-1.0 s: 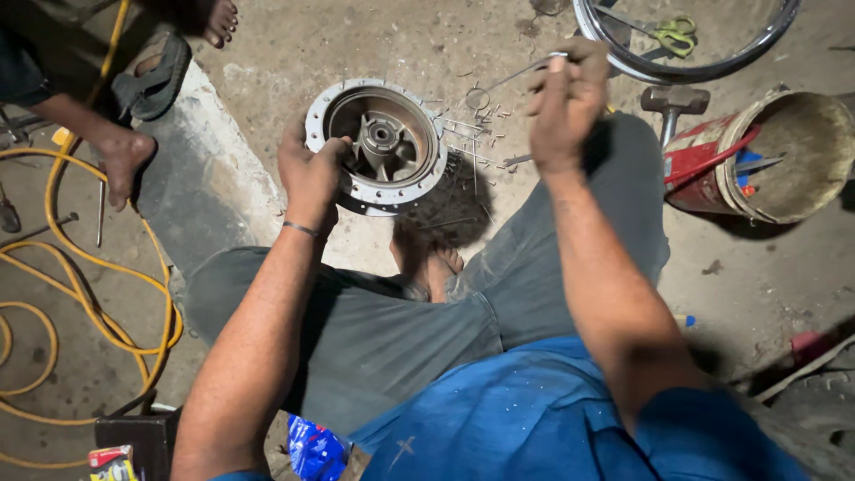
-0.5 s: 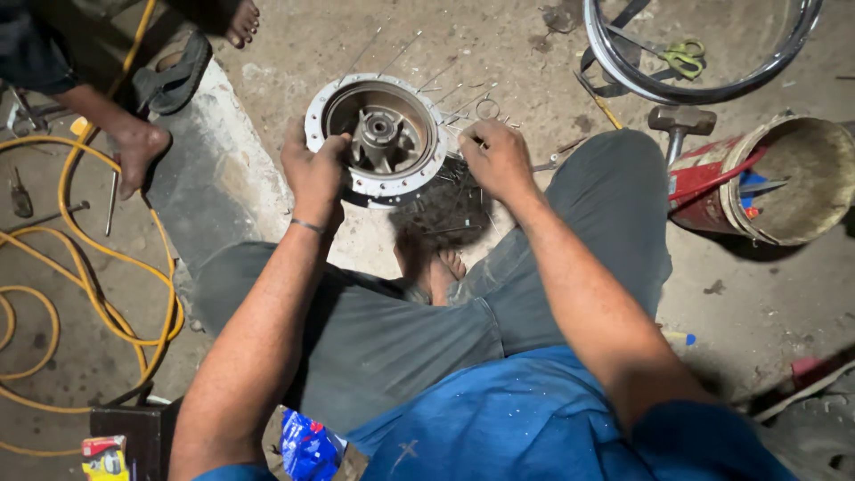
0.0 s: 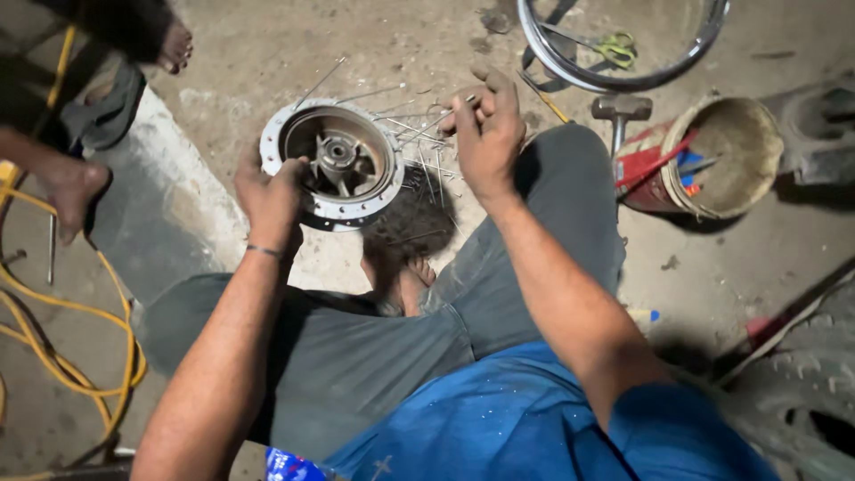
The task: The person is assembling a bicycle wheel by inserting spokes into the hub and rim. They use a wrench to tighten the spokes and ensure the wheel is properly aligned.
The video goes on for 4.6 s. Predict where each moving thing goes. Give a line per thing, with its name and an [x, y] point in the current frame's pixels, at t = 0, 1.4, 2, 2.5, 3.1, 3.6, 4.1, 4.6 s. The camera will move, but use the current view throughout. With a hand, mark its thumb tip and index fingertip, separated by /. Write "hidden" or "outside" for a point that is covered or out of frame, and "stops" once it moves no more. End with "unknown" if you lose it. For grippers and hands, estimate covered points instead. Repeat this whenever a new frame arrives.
silver wheel hub: [331, 162] [358, 160] [360, 149] [354, 121] [325, 133] [331, 140] [310, 134] [323, 136]
left hand: [299, 160]/[283, 131] [322, 154]/[296, 127] [314, 137]/[299, 115] [313, 131]/[306, 113] [284, 143]/[286, 133] [294, 149]/[296, 137] [278, 145]/[279, 134] [284, 146]/[286, 137]
right hand: [451, 100]/[463, 77] [428, 100]/[433, 96] [417, 116]/[391, 119] [443, 108]/[415, 109] [392, 142]/[397, 118] [406, 120]/[392, 118] [460, 91]/[455, 83] [416, 109]/[421, 112]

